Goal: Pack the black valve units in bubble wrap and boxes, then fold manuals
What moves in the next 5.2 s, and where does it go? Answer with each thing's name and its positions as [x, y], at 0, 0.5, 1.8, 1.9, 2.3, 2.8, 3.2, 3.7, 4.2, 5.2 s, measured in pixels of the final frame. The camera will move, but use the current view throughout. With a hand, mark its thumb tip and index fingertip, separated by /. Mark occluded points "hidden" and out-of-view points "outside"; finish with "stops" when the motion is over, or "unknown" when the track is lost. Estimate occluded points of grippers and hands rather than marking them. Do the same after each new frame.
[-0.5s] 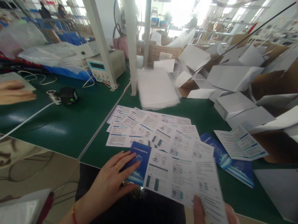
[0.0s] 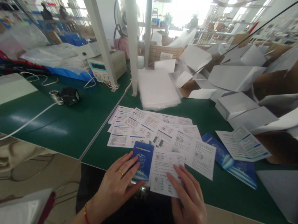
blue-covered folding manual: [157, 169] [154, 166] [141, 161] [141, 161] [141, 161] [141, 161] [142, 161] [146, 160] [148, 161] [151, 162]
left hand: [140, 178]/[141, 166] [139, 181]/[139, 164] [120, 160]/[125, 160] [121, 160]/[125, 159] [121, 160]/[125, 159] [122, 161]/[126, 161] [122, 161]/[126, 160] [135, 170]/[135, 156] [133, 160]/[142, 152] [145, 169]/[158, 161]
right hand: [178, 189]/[166, 175] [165, 179]/[154, 166] [155, 173]/[142, 166] [155, 173]/[142, 167] [155, 174]/[142, 166] [154, 173]/[142, 166] [154, 173]/[142, 166] [152, 173]/[142, 165] [152, 172]/[142, 166] [173, 180]/[165, 168]

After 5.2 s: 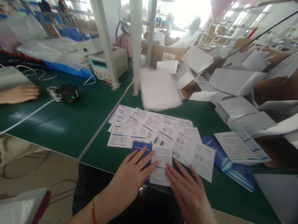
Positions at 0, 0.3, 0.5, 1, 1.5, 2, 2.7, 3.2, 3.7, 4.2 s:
blue-covered folding manual: [151, 163] [152, 164] [151, 163] [152, 164] [152, 166] [146, 163] [143, 162] [134, 161] [133, 159] [132, 159]
left hand: [145, 170]/[159, 163] [144, 172]/[159, 165] [144, 170]/[159, 165] [145, 169]/[145, 156] [146, 180]/[141, 161] [137, 173]/[139, 162] [127, 170]/[135, 162] [121, 164]/[128, 160] [119, 162]/[122, 165] [118, 162]/[122, 166]
right hand: [173, 182]/[165, 169] [175, 175]/[167, 163] [174, 161]/[168, 151] [182, 195]/[179, 183] [167, 175]/[170, 174] [153, 175]/[155, 161] [149, 170]/[151, 153] [138, 171]/[140, 153] [135, 172]/[134, 155] [135, 173]/[134, 155]

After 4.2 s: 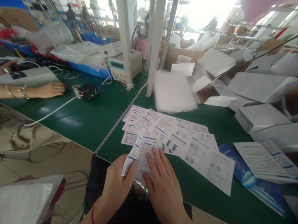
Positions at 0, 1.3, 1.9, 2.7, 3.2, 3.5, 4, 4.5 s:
blue-covered folding manual: [145, 159] [148, 161] [151, 162] [153, 162] [152, 162] [153, 163] [153, 162] [154, 165]
left hand: [134, 159]/[136, 164] [149, 170]/[149, 155] [155, 176]/[154, 153] [145, 162]/[157, 155] [149, 162]/[156, 154] [151, 161]/[152, 151] [151, 163]/[153, 151] [151, 164]/[154, 152]
right hand: [147, 172]/[147, 155] [145, 172]/[146, 153] [147, 172]/[148, 153] [173, 170]/[166, 159] [165, 157]/[159, 147] [168, 178]/[157, 166] [166, 159]/[159, 149] [171, 189]/[158, 176]

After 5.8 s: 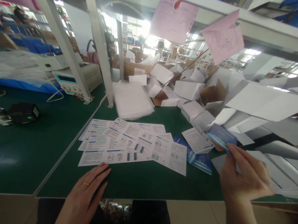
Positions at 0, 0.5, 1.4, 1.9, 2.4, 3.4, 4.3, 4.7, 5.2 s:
blue-covered folding manual: [222, 138] [196, 144] [208, 138] [210, 138] [200, 145] [184, 151] stops
blue-covered folding manual: [148, 144] [148, 144] [148, 144] [148, 144] [148, 144] [148, 144] [138, 143] [129, 164] [145, 171]
left hand: [105, 184]/[111, 170] [105, 185]/[111, 170] [103, 185]/[111, 170] [169, 172]/[174, 162] [192, 153]/[191, 150] [106, 170]/[113, 163] [96, 167]/[100, 153] [72, 177]/[79, 158] [99, 197]/[104, 162]
right hand: [232, 150]/[231, 142] [206, 153]/[202, 148] [216, 142]/[211, 139] [219, 141]/[214, 138] [205, 148]/[199, 147] [168, 159]/[169, 148] [153, 157]/[146, 155] [158, 175]/[142, 172] [143, 184]/[135, 174]

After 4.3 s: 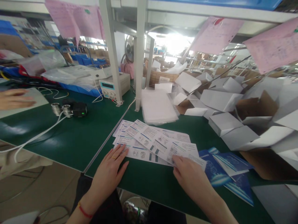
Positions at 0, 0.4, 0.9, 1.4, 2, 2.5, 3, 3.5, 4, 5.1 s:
blue-covered folding manual: [163, 147] [157, 165] [175, 175] [180, 175] [182, 175] [182, 175] [182, 175] [183, 174] [182, 174] [179, 177]
left hand: [127, 161]/[129, 149] [113, 164]/[117, 150] [136, 187]/[140, 158] [151, 176]/[157, 164] [152, 177]/[158, 162] [153, 177]/[158, 162] [153, 177]/[159, 163] [154, 177]/[159, 162] [153, 177]/[159, 163] [139, 175]/[142, 158]
right hand: [179, 164]/[171, 161] [185, 184]/[169, 176] [169, 189]/[161, 177] [170, 185]/[159, 174] [170, 184]/[159, 173] [170, 184]/[159, 173] [170, 184]/[159, 173] [170, 185]/[160, 173] [166, 183]/[154, 174] [166, 183]/[154, 176]

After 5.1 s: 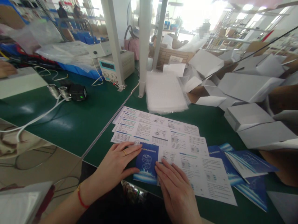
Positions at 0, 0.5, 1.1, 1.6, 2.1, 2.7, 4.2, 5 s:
blue-covered folding manual: [182, 173] [181, 173] [182, 173] [179, 184] [167, 182] [152, 171] [144, 163] [149, 163]
left hand: [138, 165]/[142, 149] [138, 177]/[143, 144] [141, 144]/[144, 139] [140, 187]/[148, 171] [142, 190]/[149, 172] [130, 167]/[137, 155] [120, 162]/[127, 160] [131, 169]/[135, 157]

